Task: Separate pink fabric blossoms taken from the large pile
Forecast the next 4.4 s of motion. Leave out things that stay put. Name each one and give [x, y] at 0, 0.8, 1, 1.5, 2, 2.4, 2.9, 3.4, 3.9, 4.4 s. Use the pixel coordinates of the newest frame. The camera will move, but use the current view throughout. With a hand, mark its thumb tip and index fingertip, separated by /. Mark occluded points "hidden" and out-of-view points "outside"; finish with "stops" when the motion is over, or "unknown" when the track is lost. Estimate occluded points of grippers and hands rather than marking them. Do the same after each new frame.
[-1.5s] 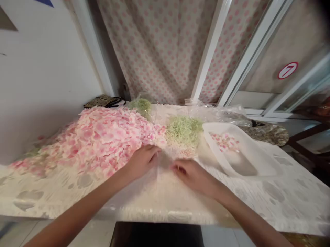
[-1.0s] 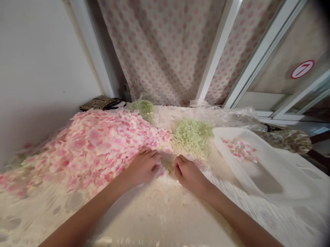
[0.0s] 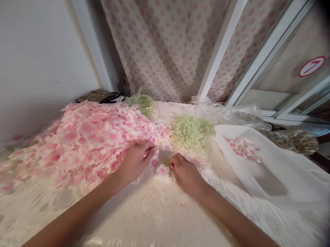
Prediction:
small pink fabric blossom: hidden [162, 156] [163, 157] [164, 159] [166, 158] [168, 164] [184, 152] [176, 157] [181, 163] [171, 166]
left hand: [155, 148]/[155, 152] [161, 155]/[160, 156] [162, 156]/[161, 158] [162, 156]/[160, 161] [165, 159]/[164, 162] [168, 163]/[168, 165] [155, 157]/[157, 159] [162, 166]/[159, 172] [161, 160]/[173, 158] [163, 163]/[169, 157]
right hand: [174, 166]/[171, 168] [176, 154]/[175, 156] [176, 154]/[176, 154] [177, 154]/[177, 154] [175, 159]/[175, 160] [172, 164]/[171, 167] [184, 151]/[183, 152] [178, 157]/[178, 156] [180, 165]/[181, 163] [173, 169]/[172, 169]

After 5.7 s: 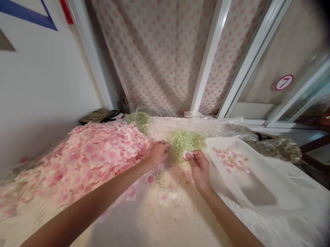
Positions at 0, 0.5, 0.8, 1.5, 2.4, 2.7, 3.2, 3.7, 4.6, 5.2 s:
small pink fabric blossom: [187, 155] [187, 154] [184, 155] [189, 150] [176, 169] [171, 182] [174, 188] [174, 191] [174, 178] hidden
thin green plastic stem: hidden hidden [171, 143] [180, 147] [167, 167] hidden hidden hidden hidden hidden
left hand: [167, 150]/[171, 149] [172, 145]/[169, 145] [171, 143]/[173, 145] [180, 151]/[184, 149] [167, 167]/[169, 171] [164, 175]/[168, 180] [169, 188]/[170, 194] [168, 190]/[166, 201] [168, 181]/[168, 181] [157, 161]/[152, 167]
right hand: [187, 153]/[189, 156] [188, 152]/[189, 155] [185, 154]/[186, 156] [190, 150]/[190, 152] [175, 169]/[176, 169] [177, 180]/[169, 187] [179, 189]/[171, 192] [176, 190]/[171, 193] [173, 178]/[176, 179] [175, 183]/[174, 185]

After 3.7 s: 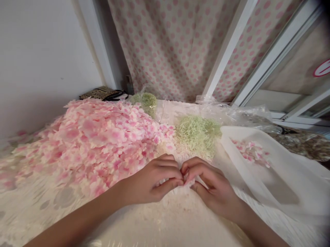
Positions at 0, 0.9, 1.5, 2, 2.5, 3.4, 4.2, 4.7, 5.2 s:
small pink fabric blossom: [189, 182] [187, 166] hidden hidden hidden hidden hidden hidden hidden
pink and white fabric blossom: [173, 186] [173, 186] [173, 186] [175, 187] [183, 170] hidden [181, 167] [181, 170] [190, 160]
left hand: [182, 180]/[178, 192] [180, 169]/[179, 169] [167, 145]/[161, 151] [171, 152]/[169, 157] [181, 157]/[176, 181] [173, 153]/[163, 164] [178, 169]/[170, 179] [179, 172]/[173, 178] [168, 146]/[163, 145]
right hand: [190, 180]/[186, 184] [186, 165]/[188, 167] [186, 170]/[184, 173] [178, 184]/[182, 190] [188, 171]/[186, 177] [185, 173]/[181, 178] [190, 170]/[185, 171] [184, 170]/[180, 170] [187, 160]/[185, 157]

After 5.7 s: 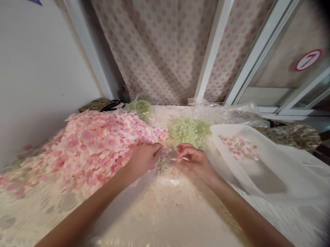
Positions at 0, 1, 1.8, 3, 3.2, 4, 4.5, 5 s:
pink and white fabric blossom: [181, 159] [171, 166] [176, 168] [176, 172] [175, 174] [174, 177] stops
left hand: [160, 149]/[161, 152] [167, 163]/[166, 169] [166, 160]/[168, 162] [170, 167]/[171, 174] [169, 170]/[170, 175] [169, 173]/[171, 175] [170, 173]/[170, 178] [171, 176]/[168, 182]
right hand: [176, 163]/[179, 160] [174, 169]/[173, 170] [177, 170]/[178, 169] [174, 173]/[175, 174] [175, 173]/[175, 175] [176, 174]/[174, 177] [174, 175]/[174, 179] [171, 176]/[174, 178]

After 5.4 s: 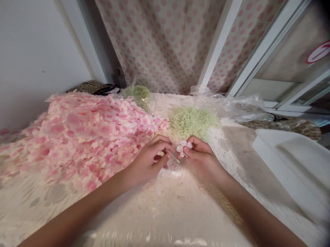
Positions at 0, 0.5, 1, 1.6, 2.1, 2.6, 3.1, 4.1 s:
thin green plastic stem: [174, 156] hidden hidden hidden hidden [161, 161] [161, 166] hidden
pink fabric blossom: hidden hidden [152, 156] [157, 153] [166, 158] [170, 160] [172, 161] [165, 147]
left hand: [170, 154]/[176, 154] [161, 137]/[162, 142] [147, 149]/[148, 152] [159, 153]/[149, 159] [171, 163]/[165, 168] [171, 162]/[167, 169] [167, 165]/[166, 170] [164, 141]/[157, 151]
right hand: [184, 147]/[190, 150] [174, 158]/[175, 159] [170, 164]/[167, 168] [174, 160]/[173, 161] [170, 164]/[173, 166] [172, 164]/[174, 167] [172, 162]/[171, 160] [175, 162]/[175, 165]

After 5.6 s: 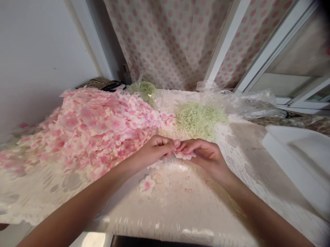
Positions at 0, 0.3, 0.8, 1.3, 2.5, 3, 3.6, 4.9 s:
thin green plastic stem: hidden hidden hidden hidden hidden [163, 158] [170, 167] [167, 157]
pink fabric blossom: [176, 145] [173, 140] [174, 140] hidden [184, 161] [182, 154] [187, 156] [186, 151]
white blossom with pink center: [185, 155] [182, 158] [188, 149] [177, 173] stops
left hand: [182, 143]/[166, 157] [181, 139]/[166, 156] [180, 137]/[171, 150] [163, 136]/[165, 137] [174, 151]/[185, 155] [179, 153]/[178, 151] [180, 155]/[181, 156] [184, 150]/[182, 156]
right hand: [186, 158]/[187, 154] [184, 159]/[180, 161] [190, 149]/[184, 151] [181, 167]/[183, 169] [196, 174]/[195, 171] [185, 160]/[187, 161] [186, 154]/[184, 154] [191, 154]/[188, 157]

